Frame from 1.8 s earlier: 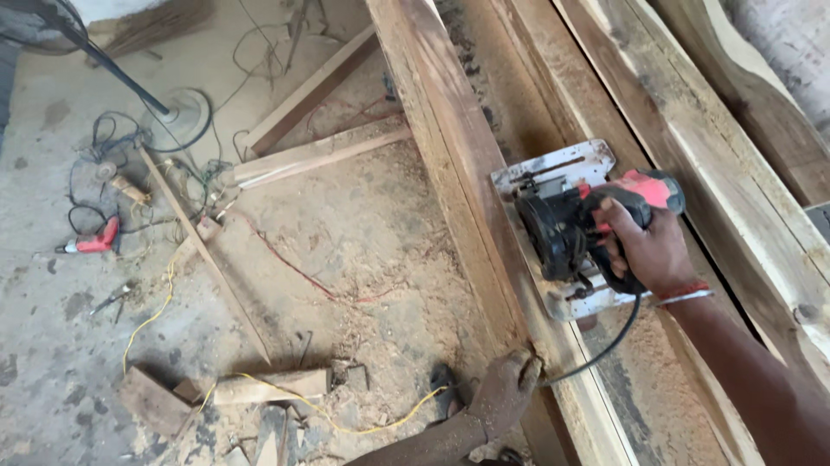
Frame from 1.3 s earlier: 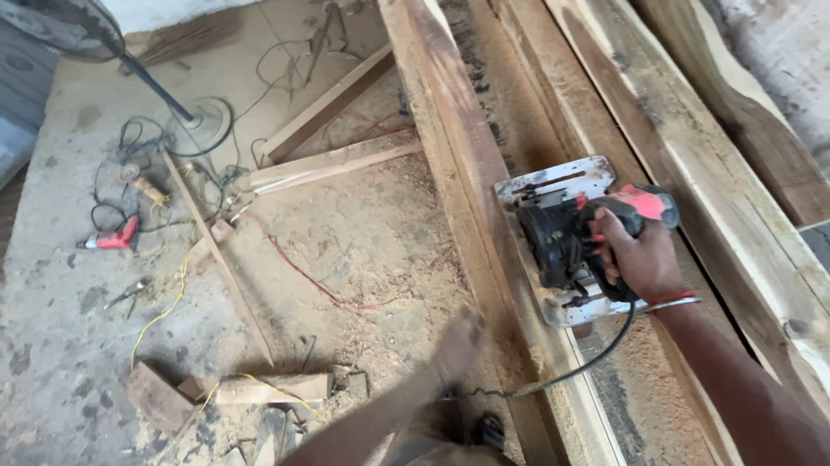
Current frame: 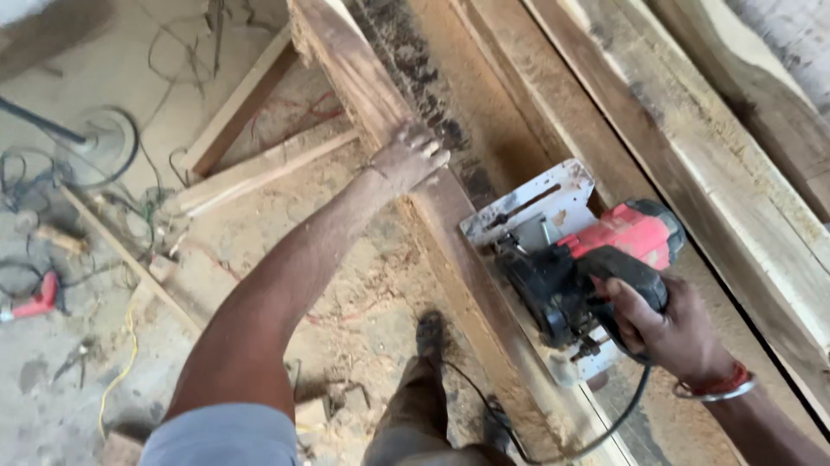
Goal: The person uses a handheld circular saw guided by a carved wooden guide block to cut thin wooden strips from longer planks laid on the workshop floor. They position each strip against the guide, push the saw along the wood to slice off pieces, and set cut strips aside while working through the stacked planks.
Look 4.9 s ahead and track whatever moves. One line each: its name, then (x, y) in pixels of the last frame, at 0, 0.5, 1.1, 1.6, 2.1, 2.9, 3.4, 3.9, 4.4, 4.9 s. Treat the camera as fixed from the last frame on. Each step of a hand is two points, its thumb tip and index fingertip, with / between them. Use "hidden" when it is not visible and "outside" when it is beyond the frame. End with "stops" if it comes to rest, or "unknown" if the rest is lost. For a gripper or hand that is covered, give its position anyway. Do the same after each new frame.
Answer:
red and black circular saw: (571, 269) (572, 268) (572, 269) (572, 270) (569, 272) (570, 272) (568, 270) (562, 263) (558, 257) (551, 245)
long reddish-brown wooden plank: (464, 259) (463, 252) (465, 254) (462, 259) (467, 283) stops
left hand: (439, 182)/(451, 151) (434, 180)/(446, 147) (428, 177)/(450, 145) (399, 189)/(437, 152) outside outside outside (496, 349)/(499, 348) (435, 222)/(439, 231) (437, 223)/(429, 213)
right hand: (610, 286)/(605, 299) (598, 285)/(594, 294) (601, 284)/(597, 297) (602, 283)/(597, 295) (590, 262)/(585, 269) (590, 253)/(591, 261) (587, 253)/(591, 271) (582, 246)/(589, 266) (576, 236)/(578, 246) (564, 224)/(566, 229)

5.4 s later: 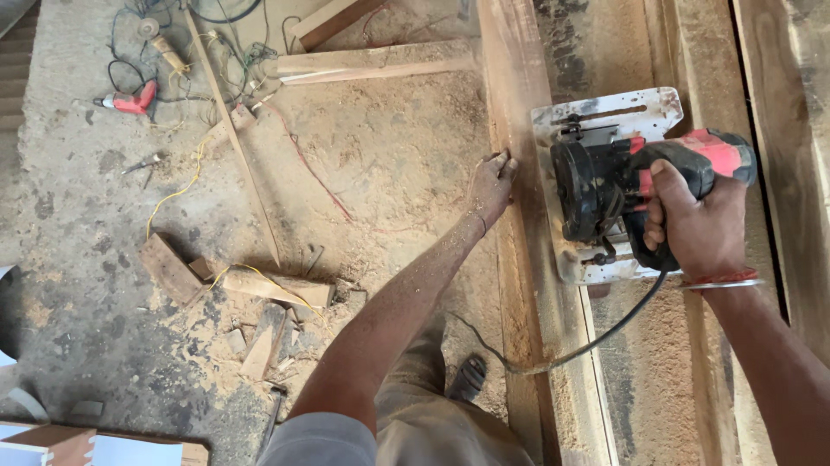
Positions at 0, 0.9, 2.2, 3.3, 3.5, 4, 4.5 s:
red and black circular saw: (629, 184) (624, 164) (617, 132) (610, 105) (610, 101) (607, 90) (605, 75)
left hand: (518, 154)/(513, 144) (521, 155)/(515, 144) (520, 161)/(520, 158) (517, 160)/(518, 155) (509, 145)/(517, 151) (508, 102)/(512, 94) (508, 107)/(511, 102)
right hand: (655, 162)/(656, 174) (652, 139)/(653, 157) (645, 101)/(642, 127) (639, 69)/(638, 93) (638, 65)/(636, 93) (635, 56)/(633, 83) (629, 39)/(630, 68)

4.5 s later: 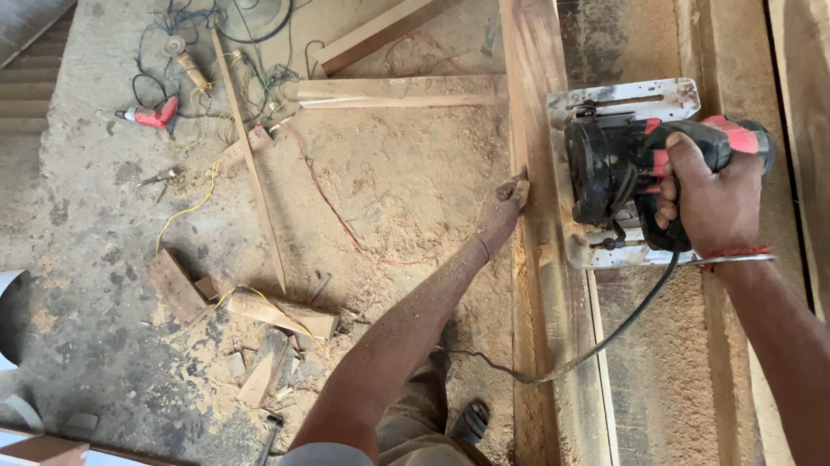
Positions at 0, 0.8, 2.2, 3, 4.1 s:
red and black circular saw: (642, 168) (635, 151) (628, 120) (633, 114) (629, 113)
left hand: (532, 172)/(534, 163) (522, 181)/(529, 174) (507, 173)/(521, 146) (502, 181)/(515, 154) (509, 119)/(520, 98)
right hand: (671, 136)/(670, 165) (662, 118)/(662, 136) (658, 100)/(653, 110) (650, 93)/(649, 105) (653, 97)/(649, 96)

